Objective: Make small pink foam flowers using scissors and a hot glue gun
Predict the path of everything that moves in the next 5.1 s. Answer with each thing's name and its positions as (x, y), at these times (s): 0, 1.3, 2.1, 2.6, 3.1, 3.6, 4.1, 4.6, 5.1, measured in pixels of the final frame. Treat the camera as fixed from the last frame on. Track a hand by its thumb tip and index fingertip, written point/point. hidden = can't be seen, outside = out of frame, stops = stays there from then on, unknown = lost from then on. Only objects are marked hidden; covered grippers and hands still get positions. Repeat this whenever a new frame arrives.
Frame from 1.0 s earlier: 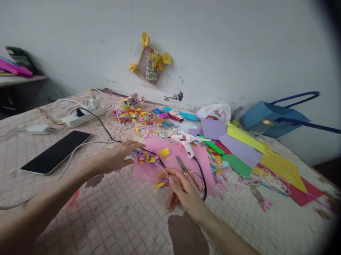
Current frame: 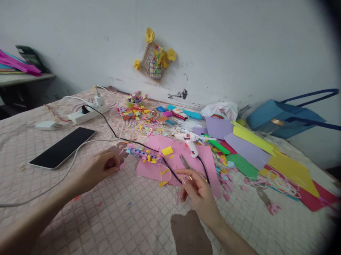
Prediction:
small pink foam flower piece: (121, 166) (170, 186) (170, 184) (169, 192) (169, 185) (168, 188) (171, 187) (170, 188) (171, 190)
left hand: (120, 167)/(118, 168) (172, 188)/(168, 188) (169, 186)/(165, 183) (174, 192)/(168, 188) (168, 184)/(166, 185) (171, 188)/(166, 194) (170, 184)/(164, 192) (172, 188)/(165, 196) (170, 189)/(165, 197)
right hand: (183, 179)/(179, 174) (170, 187)/(171, 193) (177, 183)/(175, 183) (172, 190)/(172, 201) (201, 171)/(203, 186) (171, 188)/(169, 192) (175, 188)/(175, 198) (174, 186)/(168, 190) (174, 192)/(171, 197)

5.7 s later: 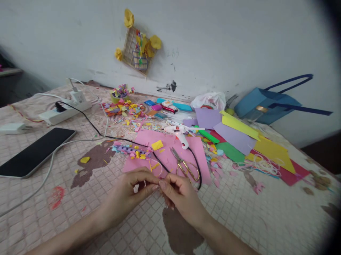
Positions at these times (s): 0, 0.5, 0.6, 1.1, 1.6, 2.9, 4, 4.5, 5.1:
small pink foam flower piece: (159, 184) (157, 185) (157, 183) (158, 182) (158, 183) (156, 179) (160, 184) (151, 177) (155, 178)
left hand: (157, 186)/(163, 187) (154, 185)/(157, 191) (155, 184)/(155, 191) (157, 182)/(151, 192) (155, 184)/(152, 193) (153, 176)/(152, 183) (157, 181)/(155, 187) (147, 177)/(150, 175) (151, 176)/(154, 177)
right hand: (161, 182)/(165, 196) (158, 186)/(161, 199) (159, 184)/(161, 197) (162, 183)/(159, 184) (164, 187)/(159, 191) (160, 188)/(160, 196) (162, 186)/(162, 194) (172, 176)/(170, 182) (170, 181)/(166, 183)

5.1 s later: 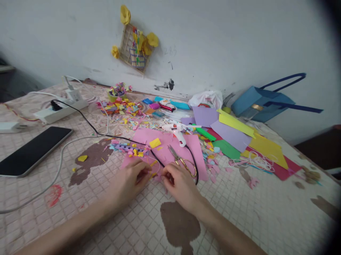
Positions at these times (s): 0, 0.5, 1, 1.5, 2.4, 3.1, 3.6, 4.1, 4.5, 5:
white hot glue gun: (177, 130) (177, 130) (177, 130) (177, 130) (177, 130) (195, 148) (187, 159) (186, 159) (185, 160) (187, 154)
left hand: (149, 173)/(152, 174) (151, 172)/(151, 175) (150, 174)/(152, 176) (153, 176)/(153, 177) (150, 174)/(146, 178) (141, 171)/(147, 174) (140, 173)/(145, 177) (140, 173)/(145, 177) (141, 172)/(146, 177) (140, 169)/(144, 175)
right hand: (168, 177)/(163, 179) (168, 173)/(166, 176) (163, 169)/(155, 172) (160, 167)/(151, 172) (176, 140)/(179, 135) (192, 159)/(193, 162) (187, 172)/(182, 168) (187, 172)/(184, 170) (186, 173)/(183, 170) (187, 164)/(187, 167)

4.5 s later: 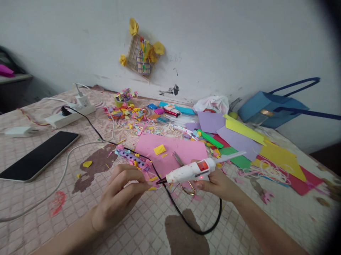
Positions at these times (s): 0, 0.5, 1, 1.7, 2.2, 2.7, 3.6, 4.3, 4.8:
white hot glue gun: (193, 171) (195, 164) (198, 143) (197, 146) stops
small pink foam flower piece: (153, 184) (152, 183) (143, 175) (144, 197) (147, 190) (151, 189) (154, 185) stops
left hand: (146, 182)/(151, 188) (145, 179)/(149, 186) (139, 177)/(141, 179) (144, 193)/(141, 199) (145, 188)/(142, 195) (152, 190)/(149, 195) (153, 186)/(151, 192) (153, 185)/(152, 189) (154, 186)/(153, 189)
right hand: (194, 185)/(189, 181) (194, 174)/(194, 177) (198, 151)/(199, 146) (163, 189)/(159, 190) (162, 181)/(155, 183) (162, 183)/(152, 181) (163, 182)/(154, 176) (156, 186)/(158, 197) (156, 186)/(157, 195)

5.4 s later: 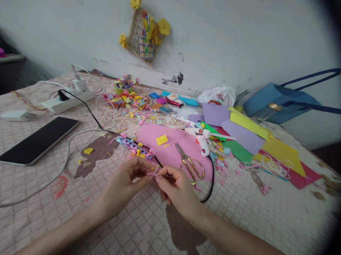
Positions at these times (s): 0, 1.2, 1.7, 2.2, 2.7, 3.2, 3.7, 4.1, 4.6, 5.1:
left hand: (156, 176)/(154, 170) (152, 174)/(152, 176) (153, 175)/(153, 177) stops
right hand: (155, 176)/(158, 183) (161, 183)/(157, 171) (160, 179)/(153, 173) (162, 178)/(155, 177) (160, 178)/(154, 176) (159, 180)/(155, 177) (160, 180)/(154, 180) (160, 178)/(155, 181) (158, 172)/(152, 173) (155, 172)/(152, 178)

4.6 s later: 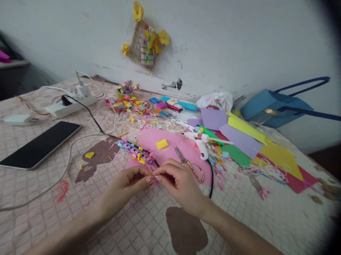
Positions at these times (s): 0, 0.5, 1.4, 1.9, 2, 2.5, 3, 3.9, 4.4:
small pink foam flower piece: (154, 180) (153, 182) (153, 182) (151, 183) (151, 183) (149, 171) (150, 160) (169, 174) (144, 144)
left hand: (154, 178)/(154, 181) (154, 179)/(155, 182) (153, 182)/(153, 181) (151, 182)/(151, 180) (151, 183)/(151, 180) (145, 174)/(149, 176) (145, 161)/(148, 164) (168, 172)/(165, 174) (143, 146)/(145, 152)
right hand: (158, 176)/(153, 177) (155, 176)/(153, 182) (155, 180)/(154, 184) (155, 182)/(154, 186) (155, 183)/(154, 187) (163, 168)/(158, 172) (197, 156)/(198, 166) (172, 174)/(170, 181) (191, 165)/(195, 167)

